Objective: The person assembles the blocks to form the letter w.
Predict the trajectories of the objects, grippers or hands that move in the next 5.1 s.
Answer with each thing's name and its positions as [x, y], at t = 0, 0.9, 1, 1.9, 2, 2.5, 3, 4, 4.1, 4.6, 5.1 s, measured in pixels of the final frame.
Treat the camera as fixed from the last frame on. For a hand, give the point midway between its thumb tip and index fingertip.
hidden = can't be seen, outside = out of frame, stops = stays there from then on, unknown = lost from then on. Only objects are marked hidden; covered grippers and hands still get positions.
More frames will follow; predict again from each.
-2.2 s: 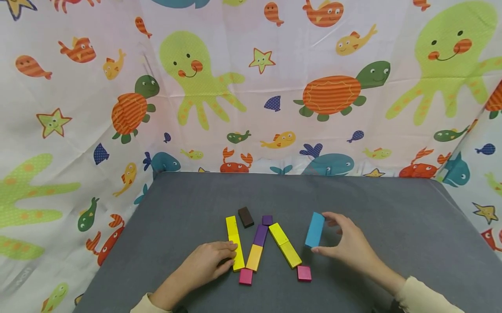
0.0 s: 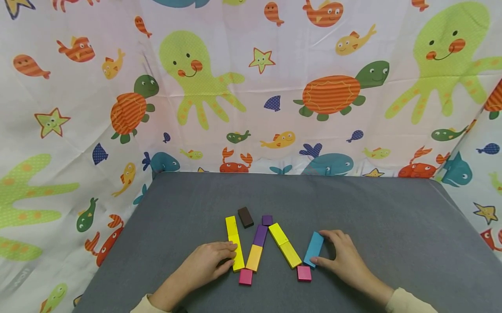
dark brown block: [246, 217] [246, 217] [246, 217] [246, 217] [246, 217] [246, 217] [246, 217] [246, 217] [245, 217] [246, 217] [260, 203]
right hand: [315, 244] [315, 245] [315, 245] [315, 245] [315, 240] [277, 213] [251, 210] [250, 215] [249, 215] [250, 214] [263, 203]

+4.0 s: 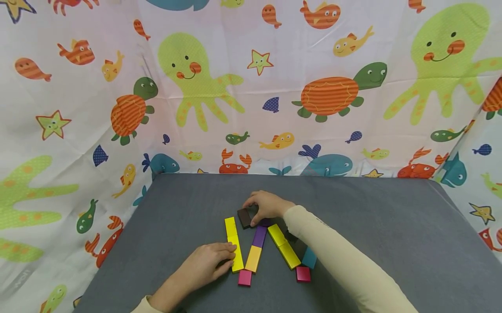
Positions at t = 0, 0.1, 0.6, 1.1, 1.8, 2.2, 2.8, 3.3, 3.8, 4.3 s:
dark brown block: [245, 218] [245, 218] [245, 218] [259, 204] [328, 218] [334, 226] [330, 226] [326, 226] [323, 225] [322, 226]
right hand: [249, 216] [248, 215] [249, 215] [262, 204] [331, 218] [336, 225] [334, 225] [330, 223] [326, 222] [326, 223]

